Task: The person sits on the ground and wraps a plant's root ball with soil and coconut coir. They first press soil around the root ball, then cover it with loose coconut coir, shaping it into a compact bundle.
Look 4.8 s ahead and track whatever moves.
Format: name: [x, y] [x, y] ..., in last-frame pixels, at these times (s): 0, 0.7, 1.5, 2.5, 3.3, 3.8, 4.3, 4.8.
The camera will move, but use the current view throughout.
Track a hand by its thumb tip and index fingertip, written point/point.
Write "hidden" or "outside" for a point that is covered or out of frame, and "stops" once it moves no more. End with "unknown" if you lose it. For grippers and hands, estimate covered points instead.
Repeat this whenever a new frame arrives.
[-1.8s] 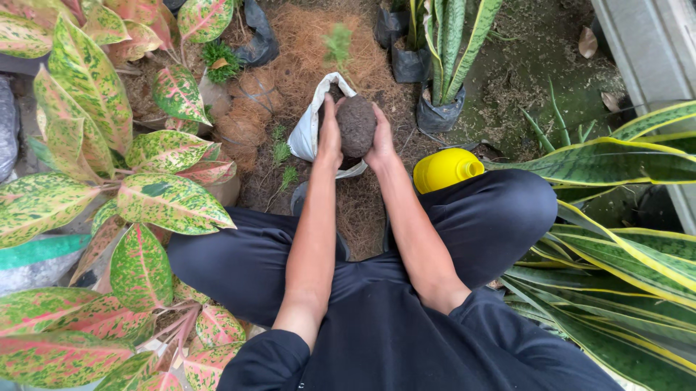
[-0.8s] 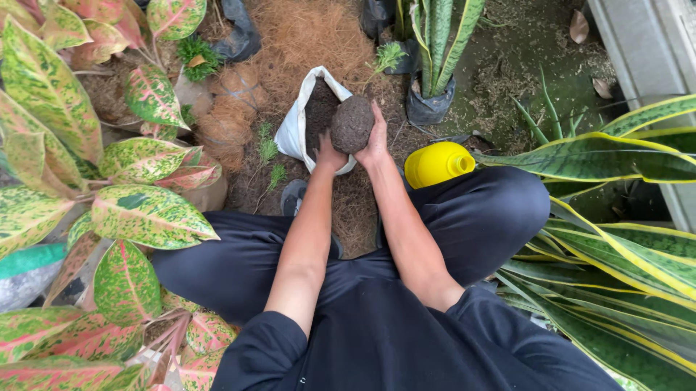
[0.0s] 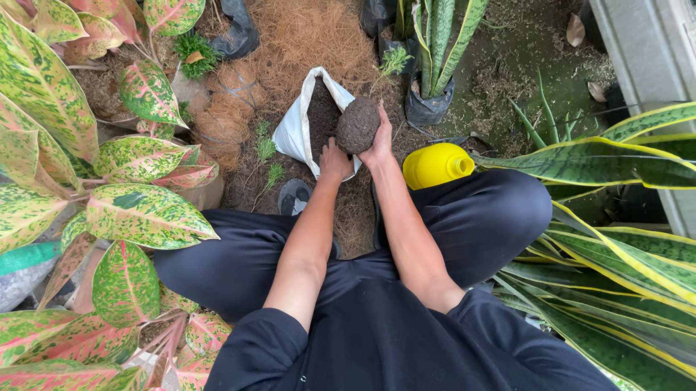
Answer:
left hand: [352, 157]/[343, 142] [330, 118]/[329, 119] [329, 125]/[326, 121] [327, 117]/[327, 121] [323, 124]/[323, 126] [342, 138]/[323, 114] [336, 120]/[330, 123] [328, 116]/[330, 120]

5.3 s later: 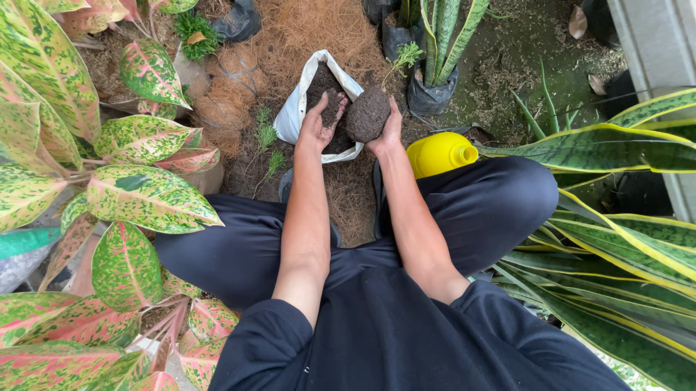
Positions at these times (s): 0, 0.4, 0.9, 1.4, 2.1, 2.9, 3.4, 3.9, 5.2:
soil root ball with green seedling: [368, 115] [365, 112] [359, 106] [343, 109] [354, 105] [354, 109] [355, 113] stops
left hand: [327, 98]/[334, 98] [316, 90]/[334, 89] [305, 96]/[322, 83] [305, 103]/[317, 91] [348, 92]/[342, 78] [345, 82]/[344, 74] [328, 69]/[339, 56] [359, 84]/[349, 65] [311, 69]/[325, 49]
right hand: [392, 97]/[369, 94] [390, 92]/[361, 91] [390, 87]/[358, 85] [367, 82]/[353, 82] [373, 79]/[354, 84] [372, 82]/[357, 86] [371, 87]/[353, 90] [374, 88]/[355, 86] [376, 87]/[357, 94]

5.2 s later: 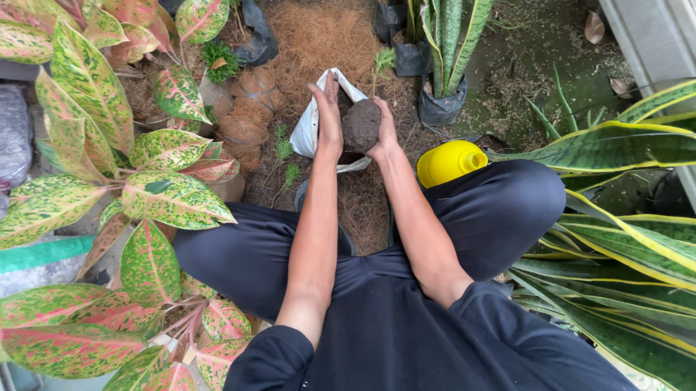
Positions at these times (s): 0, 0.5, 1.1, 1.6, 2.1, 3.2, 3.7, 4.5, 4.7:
left hand: [314, 82]/[328, 64] [336, 94]/[322, 84] [347, 91]/[328, 81] [364, 96]/[339, 79] [349, 94]/[332, 83] [361, 99]/[345, 85] [374, 102]/[366, 93] [324, 94]/[345, 83] [329, 97]/[351, 93]
right hand: [377, 96]/[359, 104] [374, 95]/[356, 99] [372, 104]/[357, 104] [372, 103]/[358, 100] [367, 107]/[356, 104] [377, 101]/[361, 101] [382, 101]/[366, 98] [392, 90]/[367, 95] [395, 85]/[361, 92]

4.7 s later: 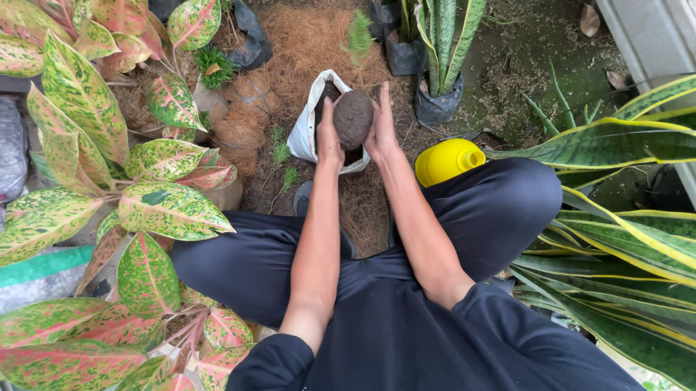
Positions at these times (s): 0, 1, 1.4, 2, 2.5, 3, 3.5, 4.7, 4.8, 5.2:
soil root ball with green seedling: [352, 119] [360, 119] [337, 115] [354, 113] [329, 118] [334, 122] [354, 112] [380, 115] [380, 115] [375, 112]
left hand: [321, 99]/[343, 95] [329, 102]/[341, 89] [300, 108]/[324, 96] [301, 107]/[312, 98] [285, 114]/[311, 98] [299, 110]/[322, 100] [307, 99]/[337, 88] [349, 125]/[345, 125] [334, 122]/[336, 121] [332, 121]/[329, 119]
right hand: [386, 86]/[352, 93] [392, 92]/[353, 98] [400, 89]/[353, 81] [383, 84]/[347, 89] [363, 89]/[339, 92] [340, 102]/[336, 92] [383, 81]/[356, 82] [402, 100]/[375, 94] stops

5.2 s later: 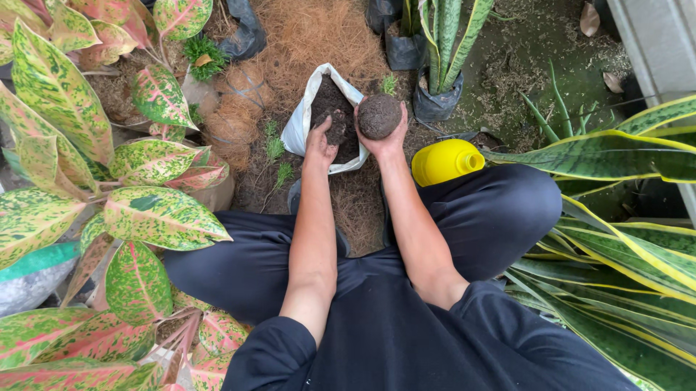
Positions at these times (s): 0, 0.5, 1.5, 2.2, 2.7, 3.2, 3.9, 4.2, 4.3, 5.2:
soil root ball with green seedling: [378, 116] [374, 113] [368, 112] [344, 121] [354, 114] [349, 119] [358, 121] [359, 123] stops
left hand: [332, 122]/[329, 119] [324, 111]/[332, 106] [309, 114]/[328, 106] [313, 117]/[326, 113] [321, 101]/[332, 100] [322, 111]/[338, 100] [359, 108]/[361, 95] stops
right hand: [405, 102]/[378, 95] [402, 93]/[378, 88] [398, 87]/[376, 87] [363, 97]/[356, 95] [378, 89]/[361, 92] [367, 82]/[350, 87] [368, 96]/[363, 97] [371, 93]/[363, 95] [373, 95]/[363, 94] [380, 97]/[376, 97]

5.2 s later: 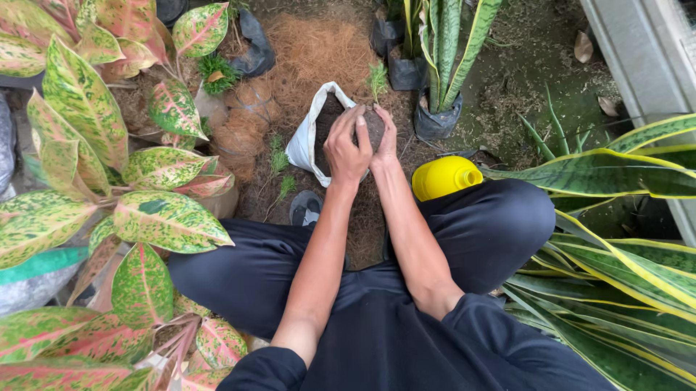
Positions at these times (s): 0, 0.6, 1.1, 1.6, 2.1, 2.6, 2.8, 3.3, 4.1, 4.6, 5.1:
soil root ball with green seedling: [364, 133] [367, 129] [353, 140] [352, 147] [355, 145] [356, 142] [355, 144] [353, 147] [351, 146] [354, 141] [352, 146]
left hand: [363, 118]/[362, 106] [314, 113]/[323, 95] [320, 131]/[340, 121] [344, 127]/[344, 110] [336, 134]/[340, 120] [314, 118]/[336, 108] [323, 120]/[343, 114] [303, 119]/[329, 110] [308, 116]/[316, 109] [312, 114]/[320, 99] [348, 133]/[346, 128]
right hand: [380, 109]/[376, 108] [392, 105]/[378, 105] [374, 103]/[359, 109] [367, 128]/[354, 122] [369, 127]/[358, 126] [368, 121]/[360, 122] [367, 121]/[360, 122] [364, 123]/[359, 123] [363, 122]/[358, 123] [368, 116]/[362, 119] [363, 128]/[357, 128]

